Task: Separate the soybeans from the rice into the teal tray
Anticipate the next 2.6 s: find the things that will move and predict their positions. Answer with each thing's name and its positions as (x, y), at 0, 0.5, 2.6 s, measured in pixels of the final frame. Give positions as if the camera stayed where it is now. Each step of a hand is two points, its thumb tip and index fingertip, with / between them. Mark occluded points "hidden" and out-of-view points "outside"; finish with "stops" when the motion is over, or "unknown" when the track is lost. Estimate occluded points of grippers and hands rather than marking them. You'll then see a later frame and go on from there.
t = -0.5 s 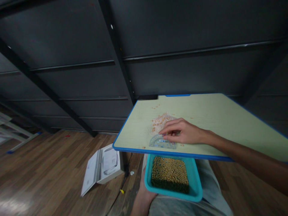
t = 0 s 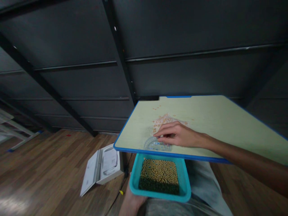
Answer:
clear plastic protractor: (157, 145) (172, 136) (176, 146)
teal tray with soybeans: hidden (176, 179) (180, 183)
right hand: (160, 140)/(154, 138) (174, 132)/(167, 130) (178, 141)/(169, 140)

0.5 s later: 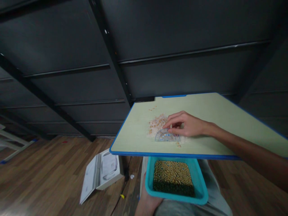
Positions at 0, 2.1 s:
clear plastic protractor: (167, 136) (172, 146)
left hand: (154, 172)/(157, 171) (161, 170)/(166, 171)
right hand: (169, 132)/(163, 131) (174, 141)/(165, 140)

